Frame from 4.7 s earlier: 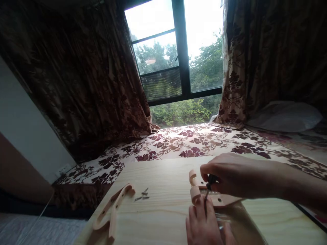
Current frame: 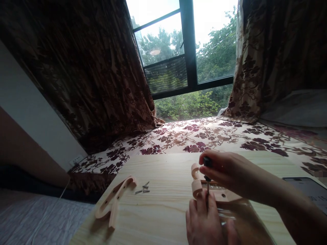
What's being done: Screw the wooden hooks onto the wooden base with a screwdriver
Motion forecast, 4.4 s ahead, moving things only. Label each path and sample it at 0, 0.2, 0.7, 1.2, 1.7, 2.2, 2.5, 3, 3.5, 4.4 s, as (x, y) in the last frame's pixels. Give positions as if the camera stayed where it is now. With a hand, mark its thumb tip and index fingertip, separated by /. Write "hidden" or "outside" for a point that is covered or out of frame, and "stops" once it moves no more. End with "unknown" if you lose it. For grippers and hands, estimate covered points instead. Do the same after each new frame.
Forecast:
left hand: (222, 218)/(210, 192) (222, 218)/(211, 193) (222, 219)/(210, 192) (221, 218)/(210, 193) (223, 217)/(210, 193) (222, 218)/(211, 193) (222, 218)/(211, 193) (223, 217)/(211, 192) (194, 210)/(183, 189) (207, 197)/(198, 177)
right hand: (201, 167)/(207, 172) (201, 165)/(210, 170) (200, 164)/(209, 170) (202, 165)/(207, 171) (202, 166)/(207, 172) (203, 165)/(208, 172) (202, 160)/(212, 167) (202, 162)/(210, 168) (204, 169)/(210, 174) (202, 166)/(209, 170)

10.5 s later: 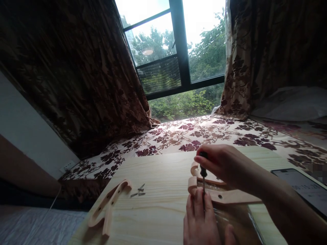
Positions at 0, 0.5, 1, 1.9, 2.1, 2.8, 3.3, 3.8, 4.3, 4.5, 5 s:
black-handled screwdriver: (203, 174) (204, 174) (205, 173) (205, 174) (206, 174) (202, 176) (205, 177) (206, 176) (206, 174) (204, 180) (205, 177)
right hand: (197, 158)/(202, 166) (198, 160)/(202, 167) (199, 157)/(204, 165) (200, 161)/(203, 168) (200, 159)/(205, 166) (197, 170)/(199, 172) (200, 167)/(202, 170) (200, 164)/(202, 168) (200, 160)/(204, 166) (198, 171)/(202, 176) (200, 166)/(201, 170)

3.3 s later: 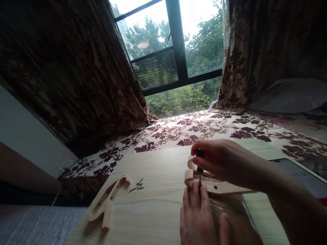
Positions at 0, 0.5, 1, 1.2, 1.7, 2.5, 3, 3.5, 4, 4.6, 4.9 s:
right hand: (195, 160)/(196, 163) (195, 157)/(197, 161) (195, 153)/(199, 160) (193, 164)/(197, 169) (195, 160)/(196, 163) (195, 161)/(197, 166) (197, 162)/(196, 169) (195, 164)/(194, 169) (194, 162)/(195, 168) (193, 163)/(196, 169) (194, 152)/(198, 158)

